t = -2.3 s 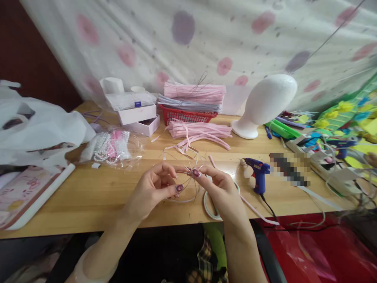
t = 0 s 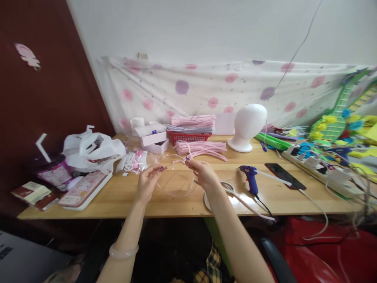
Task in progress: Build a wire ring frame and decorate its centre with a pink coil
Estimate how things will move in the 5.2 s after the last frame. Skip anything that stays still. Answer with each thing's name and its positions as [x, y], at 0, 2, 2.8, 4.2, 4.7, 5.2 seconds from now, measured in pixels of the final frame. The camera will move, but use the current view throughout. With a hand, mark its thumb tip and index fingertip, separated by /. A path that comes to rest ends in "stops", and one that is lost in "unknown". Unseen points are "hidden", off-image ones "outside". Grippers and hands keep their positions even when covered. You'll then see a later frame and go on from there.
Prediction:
wire ring frame with spokes: [176, 178] [173, 176] [175, 182] [175, 170] [175, 170] [173, 166]
left hand: [160, 165]/[159, 161] [169, 159]/[169, 153] [167, 173]/[165, 167] [173, 172]/[175, 160] stops

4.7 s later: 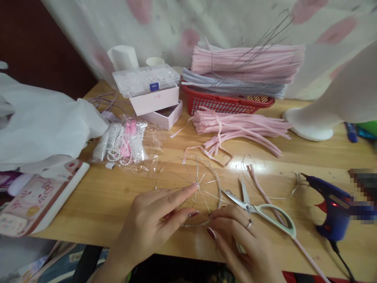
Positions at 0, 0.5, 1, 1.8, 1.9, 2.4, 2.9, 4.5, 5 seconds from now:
wire ring frame with spokes: [193, 193] [192, 196] [187, 193] [184, 204] [184, 208] [190, 196] [192, 190] [192, 192] [192, 193]
left hand: [188, 206]/[199, 188] [185, 208]/[201, 186] [160, 200]/[170, 186] [130, 193]/[132, 189] [143, 198]/[141, 196] [186, 195]/[187, 164] [186, 200]/[188, 167] [185, 197]/[188, 165] [186, 199]/[187, 164]
right hand: [217, 228]/[210, 229] [207, 219]/[199, 185] [206, 206]/[197, 185] [229, 211]/[192, 185] [242, 214]/[193, 184] [237, 226]/[191, 185] [232, 218]/[207, 193] unknown

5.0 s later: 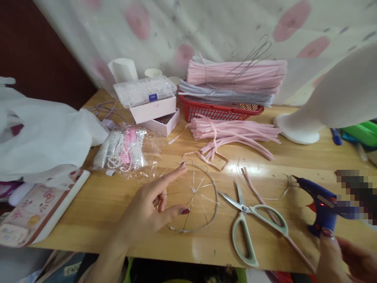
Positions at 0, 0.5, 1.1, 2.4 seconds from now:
wire ring frame with spokes: [190, 197] [191, 196] [185, 197] [180, 197]
left hand: [185, 203]/[185, 169] [183, 201]/[184, 169] [177, 197]/[176, 165] [201, 164]/[187, 179]

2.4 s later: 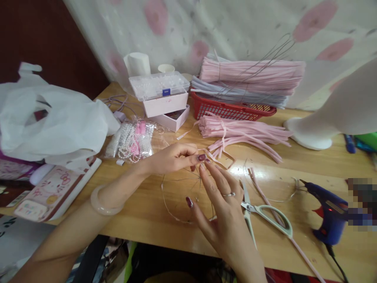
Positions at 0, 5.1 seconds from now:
blue hot glue gun: [332, 209] [307, 226]
left hand: [214, 158]/[197, 173] [202, 198]/[193, 175]
right hand: [195, 196]/[198, 166] [271, 228]/[261, 201]

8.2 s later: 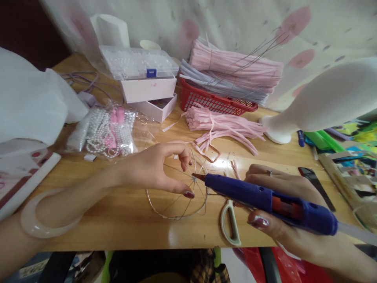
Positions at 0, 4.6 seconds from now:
wire ring frame with spokes: [177, 185] [187, 198]
blue hot glue gun: [265, 200] [307, 210]
left hand: [193, 196]/[180, 171] [188, 185]/[180, 164]
right hand: [244, 217]/[259, 216] [233, 246]/[228, 233]

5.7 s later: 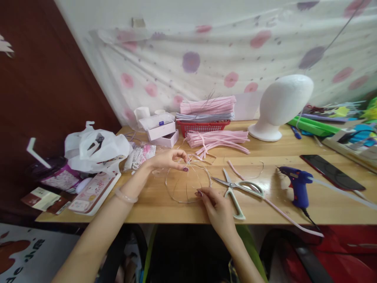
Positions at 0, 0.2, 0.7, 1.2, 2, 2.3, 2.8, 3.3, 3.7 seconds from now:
wire ring frame with spokes: [188, 181] [188, 181] [187, 179] [187, 180] [186, 180] [187, 181] [186, 175] [184, 167] [185, 165]
left hand: [187, 166]/[191, 162] [186, 166]/[189, 163] [186, 172]/[191, 156] [186, 172]/[191, 157] [185, 158]/[190, 157] [187, 173]/[191, 156] [183, 151]/[192, 157] [181, 157]/[190, 150] [167, 151]/[181, 153]
right hand: [201, 193]/[197, 193] [200, 192]/[197, 193] [199, 179]/[200, 162] [195, 171]/[189, 157] [192, 171]/[188, 156] [193, 171]/[187, 157] [203, 165]/[188, 157] stops

